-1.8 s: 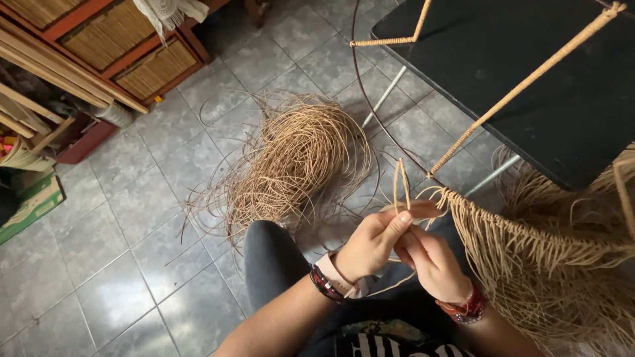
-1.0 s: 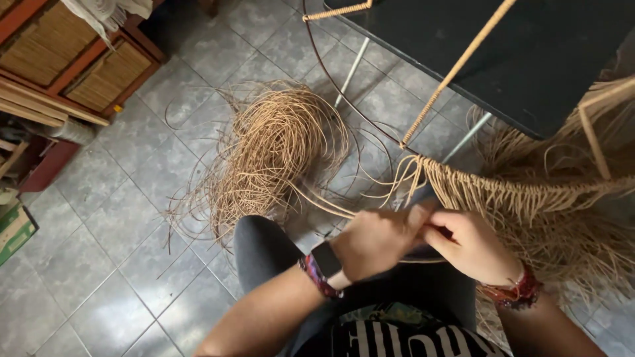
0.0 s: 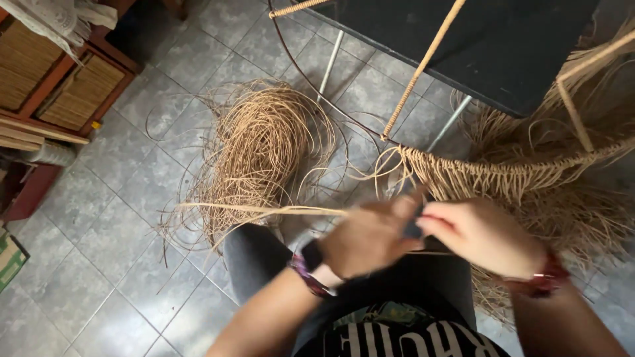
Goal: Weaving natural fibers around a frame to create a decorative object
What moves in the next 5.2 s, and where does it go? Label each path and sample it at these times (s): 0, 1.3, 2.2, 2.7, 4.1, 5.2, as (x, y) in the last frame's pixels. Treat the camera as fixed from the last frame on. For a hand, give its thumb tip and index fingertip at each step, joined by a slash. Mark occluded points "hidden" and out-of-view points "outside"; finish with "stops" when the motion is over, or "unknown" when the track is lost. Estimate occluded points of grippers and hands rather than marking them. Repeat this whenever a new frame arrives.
tan fiber strand: (322, 211) (391, 230) outside (634, 352) (398, 215) (397, 112)
left hand: (411, 237)/(402, 200) (493, 261)/(472, 254) outside/(632, 323) outside/(628, 345) (398, 213)/(380, 225) (383, 180)/(388, 175)
right hand: (435, 224)/(427, 224) (512, 268)/(502, 266) outside outside (420, 217)/(407, 221) (434, 127)/(433, 115)

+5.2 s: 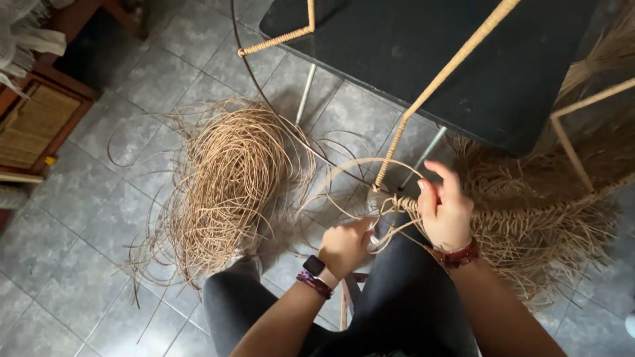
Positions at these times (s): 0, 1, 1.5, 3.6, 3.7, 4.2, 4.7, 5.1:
tan fiber strand: (382, 161) (363, 137) (373, 102) (383, 223) (383, 226) (366, 230) (365, 221) (364, 218)
left hand: (371, 231)/(376, 224) (368, 252)/(368, 258) (398, 193)/(390, 179) (341, 230)/(332, 200) (371, 227)/(362, 187) (389, 203)/(386, 201) (388, 176)/(388, 181) (383, 152)/(379, 155)
right hand: (423, 181)/(421, 169) (384, 231)/(368, 222) (398, 210)/(400, 201) (385, 222)/(379, 220) (385, 222)/(379, 220) (398, 214)/(394, 214) (392, 218)/(384, 221) (381, 238)/(372, 241)

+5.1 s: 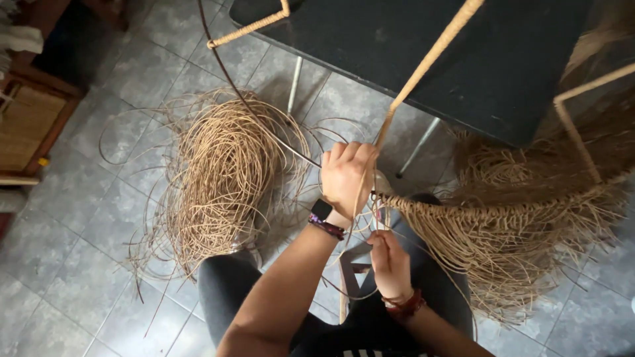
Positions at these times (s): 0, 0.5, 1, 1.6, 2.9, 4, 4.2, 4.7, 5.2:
tan fiber strand: (357, 223) (363, 231) (363, 213) (363, 203) hidden hidden hidden hidden hidden
tan fiber strand: hidden hidden hidden hidden hidden (198, 239) (232, 244) (203, 285) (227, 304)
left hand: (374, 153)/(371, 156) (345, 220)/(354, 209) (353, 229)/(363, 221) (368, 235)/(372, 221) (209, 207)/(216, 201) (205, 245)/(211, 238) (251, 260)/(254, 262) (87, 322)/(121, 310) (142, 317)/(161, 290)
right hand: (377, 242)/(368, 245) (365, 246)/(357, 253) (371, 191)/(378, 176) (371, 193)/(372, 183) (251, 177)/(254, 178) (203, 257)/(198, 241) (188, 221)/(185, 239) (204, 264)/(203, 276) (222, 300)/(230, 315)

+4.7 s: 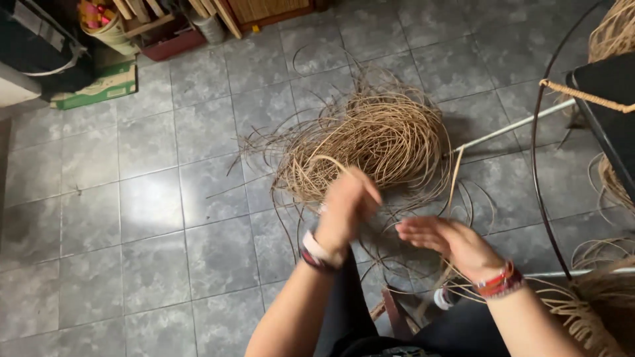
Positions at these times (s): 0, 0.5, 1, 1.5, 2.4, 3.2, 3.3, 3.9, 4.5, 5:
tan fiber strand: (437, 233) (410, 257) (441, 271) (494, 320) (562, 336) outside outside outside outside outside
left hand: (358, 181)/(375, 194) (376, 211)/(393, 204) (429, 284)/(447, 254) (420, 326)/(421, 320) (586, 305)/(604, 307) outside outside (537, 310)/(508, 302) (538, 327)/(549, 324) (521, 329)/(515, 321)
right hand: (426, 215)/(402, 219) (413, 251)/(399, 265) (459, 274)/(433, 277) (539, 273)/(511, 281) (538, 328)/(511, 336) outside outside outside outside outside

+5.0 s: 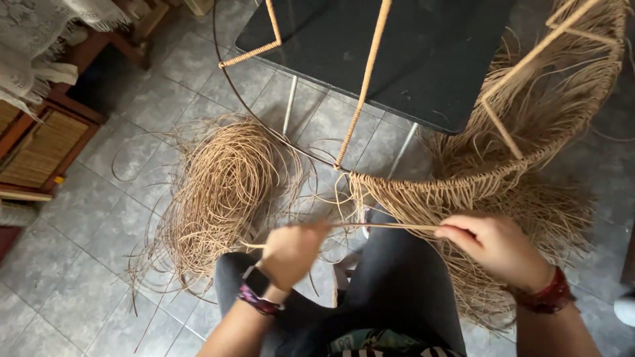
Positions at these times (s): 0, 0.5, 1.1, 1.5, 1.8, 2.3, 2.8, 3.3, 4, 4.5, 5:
tan fiber strand: (377, 226) (383, 234) (361, 211) (340, 205) (310, 162) (322, 124) (330, 180) (288, 158) (340, 82) (343, 74) (355, 81)
left hand: (328, 236)/(327, 233) (372, 242)/(365, 240) (326, 211)/(316, 213) (325, 210)/(314, 173) (341, 213)/(354, 199) (346, 169)/(349, 167) (339, 209)/(334, 210) (352, 174)/(348, 175) (343, 204)/(337, 203) (329, 217)/(329, 228) (330, 224)/(326, 224)
right hand: (439, 239)/(429, 233) (404, 242)/(399, 236) (426, 229)/(425, 226) (400, 202)/(396, 200) (380, 170)/(375, 163) (362, 163)/(365, 163) (350, 195)/(345, 190) (350, 194)/(356, 188) (354, 192)/(347, 197) (349, 197)/(349, 193) (354, 195)/(349, 200)

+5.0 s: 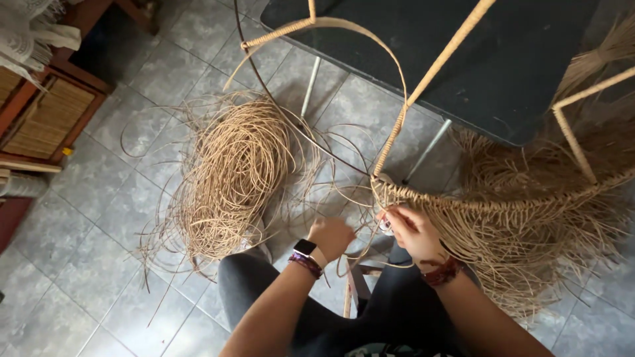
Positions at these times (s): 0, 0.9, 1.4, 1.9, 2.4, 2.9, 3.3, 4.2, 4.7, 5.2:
tan fiber strand: (400, 79) (400, 111) (390, 159) (381, 197) (370, 229) (379, 221) (377, 198) (383, 198) (365, 229) (372, 217)
left hand: (357, 238)/(351, 237) (365, 240)/(361, 245) (377, 229)/(365, 226) (378, 237)/(369, 243) (359, 236)/(359, 233) (389, 215)/(386, 207) (398, 166)/(391, 165) (389, 134)/(386, 140) (363, 239)/(379, 232) (370, 227)/(374, 245)
right hand: (387, 213)/(381, 217) (396, 211)/(385, 215) (389, 209)/(385, 217) (402, 210)/(392, 212) (393, 211)/(386, 216) (397, 216)/(390, 224) (397, 205)/(396, 206) (393, 227)/(392, 225) (374, 244)/(369, 243) (395, 196)/(400, 184)

